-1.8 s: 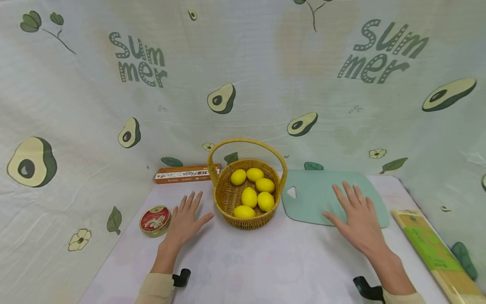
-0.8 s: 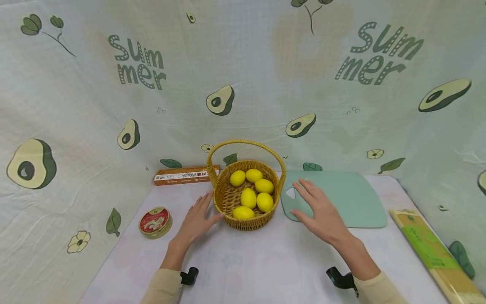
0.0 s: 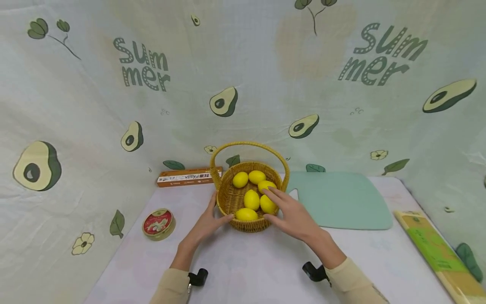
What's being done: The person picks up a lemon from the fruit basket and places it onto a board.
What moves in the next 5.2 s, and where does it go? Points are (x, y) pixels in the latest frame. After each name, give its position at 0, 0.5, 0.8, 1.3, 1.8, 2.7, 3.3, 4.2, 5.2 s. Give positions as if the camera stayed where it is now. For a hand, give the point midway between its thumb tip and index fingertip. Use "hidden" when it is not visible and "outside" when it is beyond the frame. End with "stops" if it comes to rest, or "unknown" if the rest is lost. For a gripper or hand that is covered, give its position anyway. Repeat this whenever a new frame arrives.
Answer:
yellow lemon: (267, 203) (267, 203) (267, 203) (263, 202) (262, 204) (268, 200) (292, 202) (308, 197) (308, 181)
right hand: (264, 205) (259, 200) (258, 199) (261, 202) (261, 207) (267, 202) (289, 206) (309, 199) (311, 181)

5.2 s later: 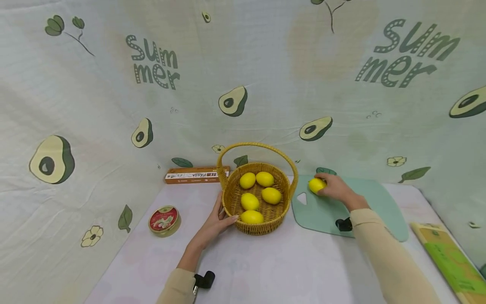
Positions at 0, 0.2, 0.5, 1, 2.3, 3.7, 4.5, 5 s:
right hand: (320, 185) (319, 184) (319, 184) (320, 183) (286, 217) (249, 217) (246, 219) (250, 213)

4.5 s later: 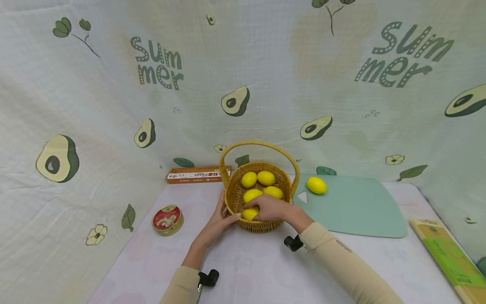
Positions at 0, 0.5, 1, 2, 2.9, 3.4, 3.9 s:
yellow lemon: (251, 214) (254, 208) (265, 206) (307, 211) (332, 196) (335, 187) (335, 185)
right hand: (249, 217) (253, 211) (263, 211) (305, 214) (334, 197) (337, 187) (335, 183)

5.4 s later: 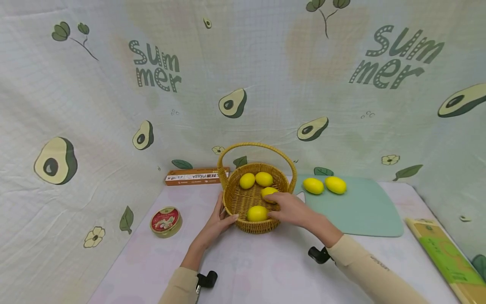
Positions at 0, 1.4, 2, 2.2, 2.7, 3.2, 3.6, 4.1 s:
yellow lemon: (257, 214) (268, 207) (287, 203) (299, 206) (334, 208) (354, 206) (359, 199) (356, 189)
right hand: (267, 208) (265, 209) (285, 205) (299, 208) (335, 208) (355, 206) (362, 199) (360, 188)

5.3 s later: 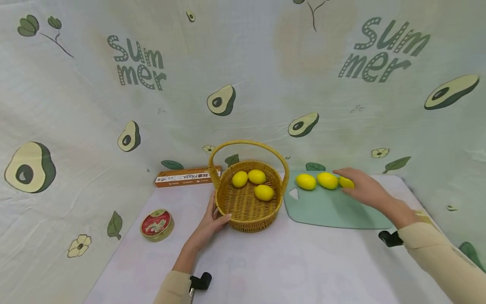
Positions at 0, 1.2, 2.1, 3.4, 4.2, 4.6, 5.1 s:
yellow lemon: (264, 193) (264, 193) (258, 195) (267, 201) (296, 207) (308, 208) (308, 199)
right hand: (342, 182) (274, 204) (257, 197) (268, 202) (298, 209) (312, 207) (312, 199)

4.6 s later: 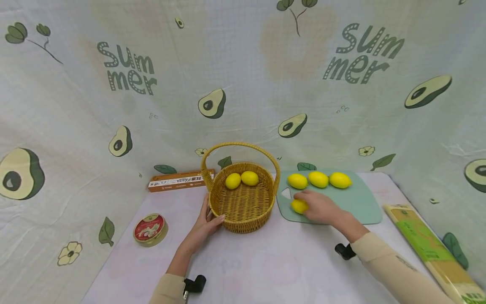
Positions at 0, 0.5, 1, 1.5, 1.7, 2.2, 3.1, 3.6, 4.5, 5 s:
yellow lemon: (250, 178) (250, 178) (250, 178) (250, 178) (250, 178) (245, 177) (248, 190) (250, 205) (268, 201) (306, 198)
right hand: (303, 205) (303, 197) (296, 193) (266, 198) (256, 194) (246, 182) (250, 190) (252, 203) (270, 202) (310, 199)

